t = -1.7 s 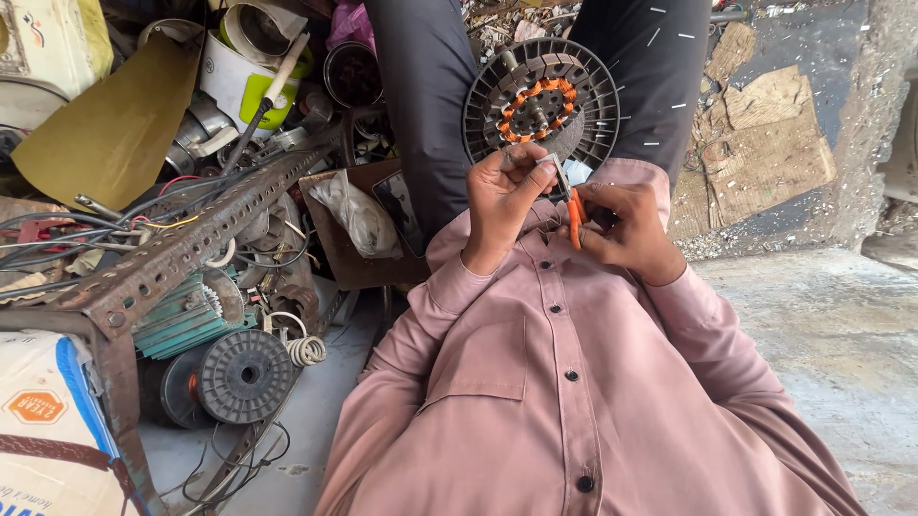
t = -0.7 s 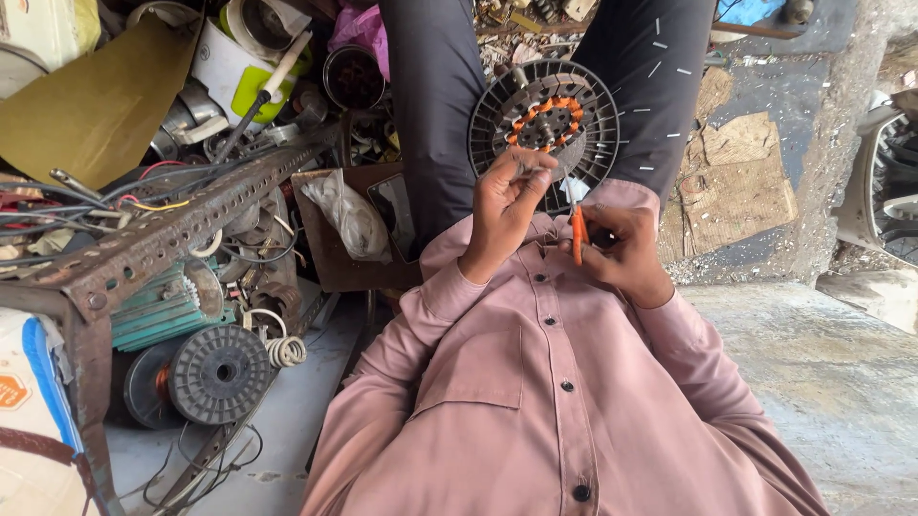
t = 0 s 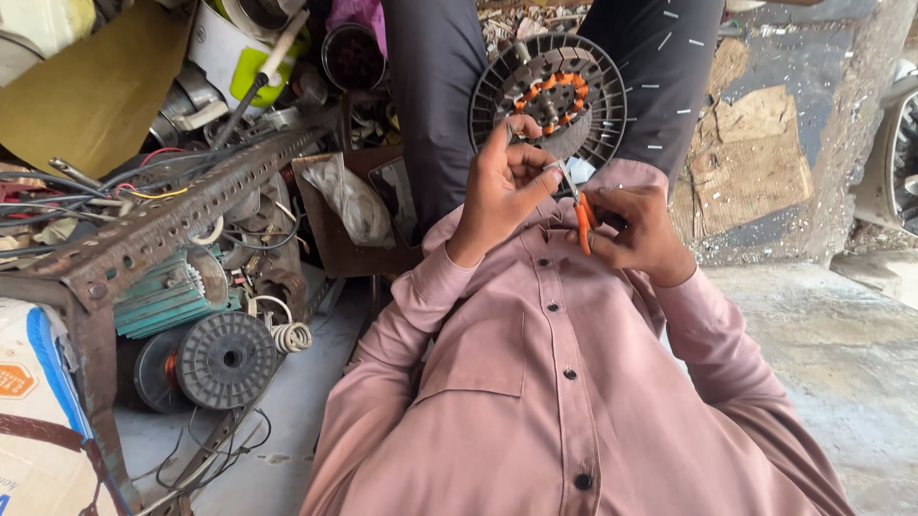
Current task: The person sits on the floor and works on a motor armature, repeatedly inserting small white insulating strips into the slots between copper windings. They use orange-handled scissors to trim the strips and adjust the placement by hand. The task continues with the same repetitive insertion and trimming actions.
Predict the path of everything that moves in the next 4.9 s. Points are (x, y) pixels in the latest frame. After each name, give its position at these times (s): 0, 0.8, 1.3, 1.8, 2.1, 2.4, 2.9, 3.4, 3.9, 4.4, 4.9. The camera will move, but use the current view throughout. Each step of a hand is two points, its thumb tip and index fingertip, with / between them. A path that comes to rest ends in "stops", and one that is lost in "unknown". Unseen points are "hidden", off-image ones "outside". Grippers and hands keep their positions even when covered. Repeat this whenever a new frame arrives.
orange-handled scissors: (581, 206) (586, 210) (619, 120) (626, 128) stops
small white insulating strip: (552, 168) (547, 174) (532, 174) (570, 186) (578, 185) (577, 183) (579, 195) (587, 197) (598, 207) (605, 213) (579, 207)
left hand: (557, 174)/(540, 133) (554, 180)/(543, 149) (528, 173)/(527, 157) (563, 185)/(563, 173) (568, 188)/(565, 184) (569, 184)/(569, 180) (578, 190)/(572, 189) (587, 194)/(582, 191) (596, 202)/(590, 202) (605, 216)/(596, 212) (570, 202)/(572, 193)
right hand: (586, 240)/(576, 204) (589, 229)/(592, 213) (612, 138)/(632, 134) (576, 195)/(578, 185) (592, 182)/(591, 177) (586, 184)/(587, 181) (594, 194)/(587, 186) (591, 203)/(590, 197) (613, 211)/(603, 206) (613, 216)/(607, 211) (579, 207)/(585, 201)

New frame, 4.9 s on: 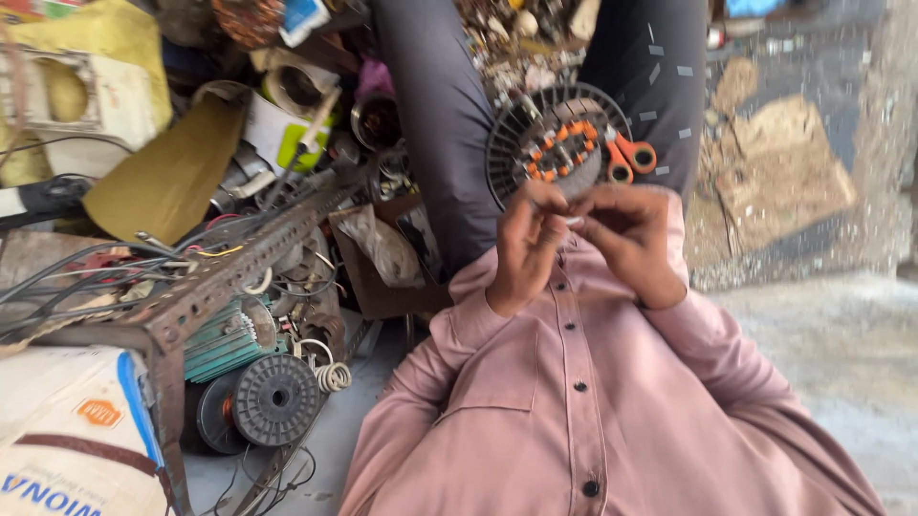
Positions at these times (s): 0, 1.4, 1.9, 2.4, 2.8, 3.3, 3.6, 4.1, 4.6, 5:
copper-wound motor armature: (556, 145) (556, 150) (556, 154) (558, 167) (556, 164) (556, 168) (558, 172) (567, 192) (566, 195) (566, 182)
small white insulating strip: (572, 221) (583, 211) (588, 167) (570, 184) hidden hidden hidden hidden hidden hidden
left hand: (560, 217)/(562, 209) (564, 204)/(557, 190) (555, 170)/(538, 136) (552, 189)/(550, 168) (554, 186)/(548, 166) (558, 183)/(552, 161) (551, 186)/(548, 163) (561, 198)/(546, 180) (553, 191)/(547, 184) (554, 189)/(547, 168)
right hand: (574, 221)/(579, 215) (584, 216)/(593, 203) (595, 168)/(598, 165) (587, 179)/(576, 177) (572, 171)/(567, 159) (571, 170)/(560, 161) (567, 175)/(564, 164) (583, 209)/(609, 199) (588, 217)/(611, 208) (555, 206)/(574, 197)

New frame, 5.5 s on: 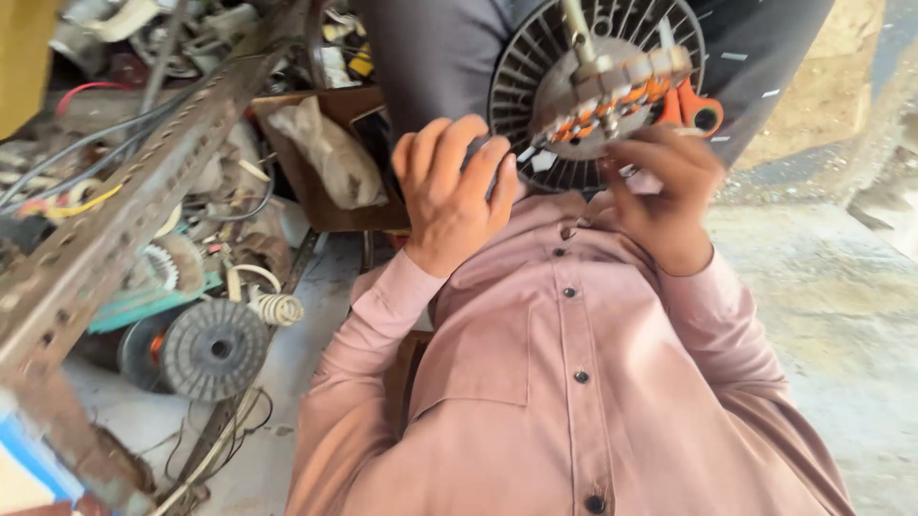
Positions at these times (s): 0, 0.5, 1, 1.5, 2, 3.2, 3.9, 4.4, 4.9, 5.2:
copper-wound motor armature: (604, 93) (604, 93) (604, 93) (604, 93) (604, 93) (604, 93) (604, 93) (587, 134) stops
small white insulating strip: hidden hidden (592, 199) (603, 222) (621, 261) (626, 245) (642, 210) (615, 140) (597, 140) hidden
left hand: (509, 162)/(502, 148) (544, 206)/(538, 194) (589, 203)/(581, 202) (605, 228)/(594, 225) (625, 270)/(610, 262) (624, 253)/(616, 251) (632, 197)/(627, 175) (582, 140)/(565, 93) (580, 140)/(581, 105) (579, 141)/(577, 107)
right hand: (609, 165)/(609, 151) (570, 187)/(574, 178) (596, 203)/(597, 198) (621, 214)/(611, 206) (632, 253)/(621, 241) (636, 250)/(628, 235) (657, 201)/(668, 191) (629, 128)/(628, 131) (622, 130)/(615, 123) (610, 126)/(610, 116)

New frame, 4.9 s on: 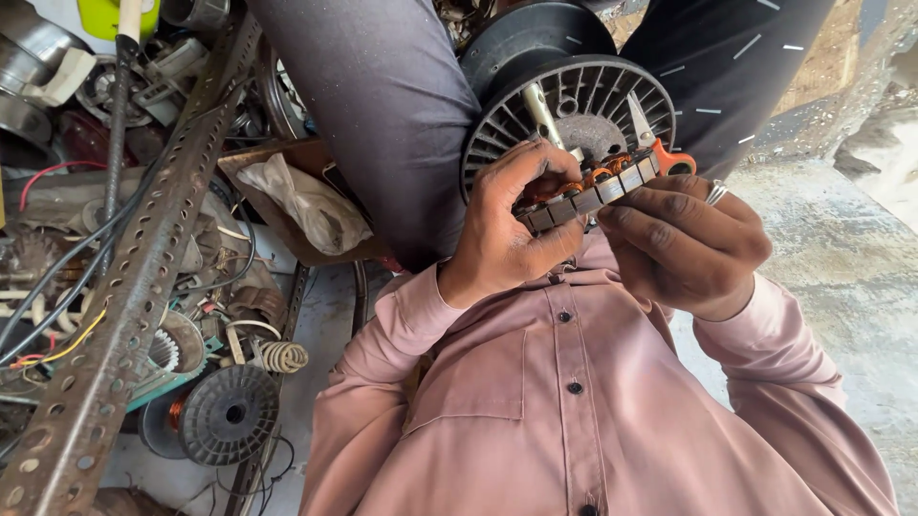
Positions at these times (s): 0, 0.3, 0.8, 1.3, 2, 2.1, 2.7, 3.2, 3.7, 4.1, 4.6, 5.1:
copper-wound motor armature: (585, 189) (583, 190) (581, 185) (582, 181) (587, 192) (587, 188) (586, 174) (584, 197) (624, 230) stops
small white insulating strip: hidden hidden hidden hidden hidden hidden hidden hidden hidden (616, 310) (639, 331) (651, 357)
left hand: (574, 214)/(572, 180) (573, 212)/(568, 180) (580, 207)/(572, 175) (568, 199)/(564, 171) (586, 244)/(571, 198) (589, 241)/(573, 198) (597, 224)/(574, 196) (503, 240)/(498, 224) (534, 284)/(526, 277) (621, 334)/(611, 319) (643, 352)/(635, 339) (659, 375)/(650, 367)
right hand: (618, 202)/(610, 203) (605, 200)/(605, 197) (609, 197)/(603, 189) (621, 202)/(596, 190) (627, 245)/(653, 238) (621, 240)/(651, 232) (615, 239)/(670, 230) (626, 241)/(630, 227) (572, 248)/(567, 240) (619, 300)/(622, 291) (657, 312)/(643, 301) (657, 342)/(642, 329)

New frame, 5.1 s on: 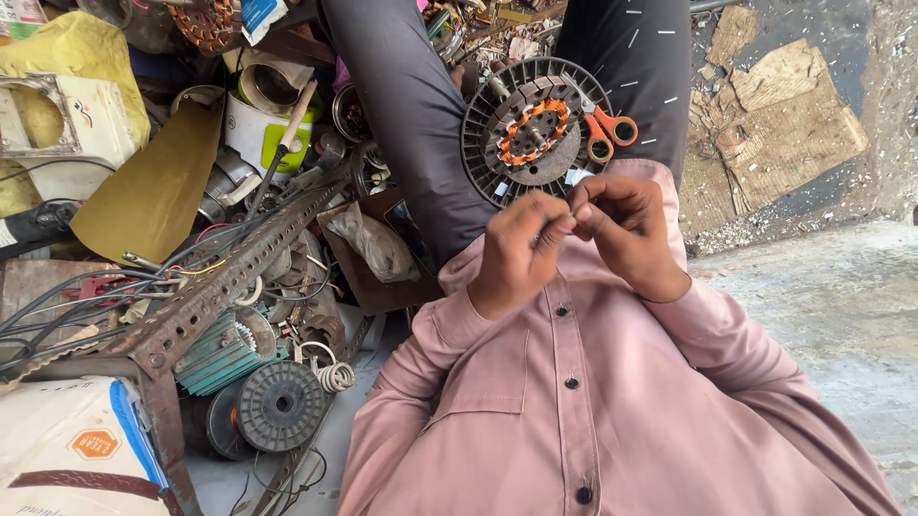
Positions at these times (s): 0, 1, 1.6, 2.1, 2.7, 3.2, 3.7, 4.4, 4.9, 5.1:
copper-wound motor armature: (531, 126) (531, 126) (531, 126) (531, 126) (530, 108) (518, 124) (519, 133) (521, 127) (522, 129) (521, 139)
small white insulating strip: (571, 218) (556, 214) (569, 217) (572, 225) (577, 152) (527, 110) (512, 129) hidden hidden hidden
left hand: (568, 215)/(562, 213) (548, 197)/(544, 204) (562, 213)/(556, 214) (569, 222)/(561, 219) (535, 133)/(510, 103) (504, 123)/(490, 104) (504, 136)/(498, 113) (506, 127)/(499, 109) (500, 130)/(493, 111) (501, 142)/(495, 124)
right hand: (578, 212)/(571, 213) (569, 214)/(568, 203) (581, 220)/(575, 216) (578, 220)/(576, 213) (573, 150)/(581, 144) (533, 108)/(530, 107) (527, 123)/(514, 115) (527, 118)/(512, 109) (534, 122)/(519, 113) (521, 140)/(542, 125)

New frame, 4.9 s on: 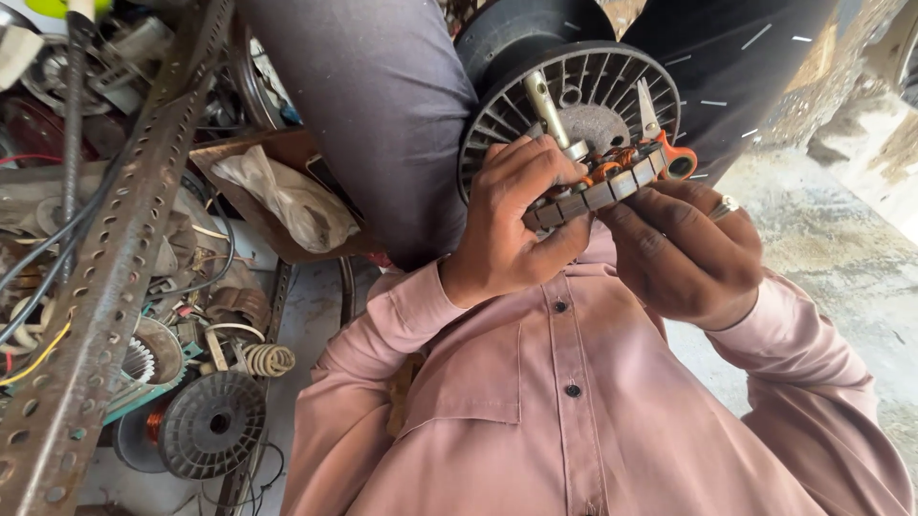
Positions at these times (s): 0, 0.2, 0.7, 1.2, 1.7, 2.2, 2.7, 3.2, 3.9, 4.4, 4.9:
copper-wound motor armature: (592, 186) (593, 210) (591, 212) (597, 208) (588, 210) (610, 205) stops
small white insulating strip: hidden hidden hidden hidden hidden hidden (603, 304) (635, 332) (650, 340) (647, 354) (640, 337)
left hand: (578, 212)/(574, 184) (584, 244)/(571, 199) (577, 231)/(571, 205) (596, 226)/(580, 202) (529, 269)/(521, 216) (512, 271)/(504, 261) (599, 331)/(588, 316) (645, 359)/(637, 353) (666, 368)/(649, 356) (648, 367)/(639, 344) (636, 349)/(629, 341)
right hand: (626, 205)/(615, 199) (607, 235)/(644, 225) (613, 245)/(661, 237) (611, 236)/(662, 231) (639, 239)/(643, 226) (540, 237)/(518, 218) (614, 294)/(612, 287) (644, 315)/(632, 303) (648, 326)/(642, 310) (649, 339)/(648, 346) (638, 331)/(634, 328)

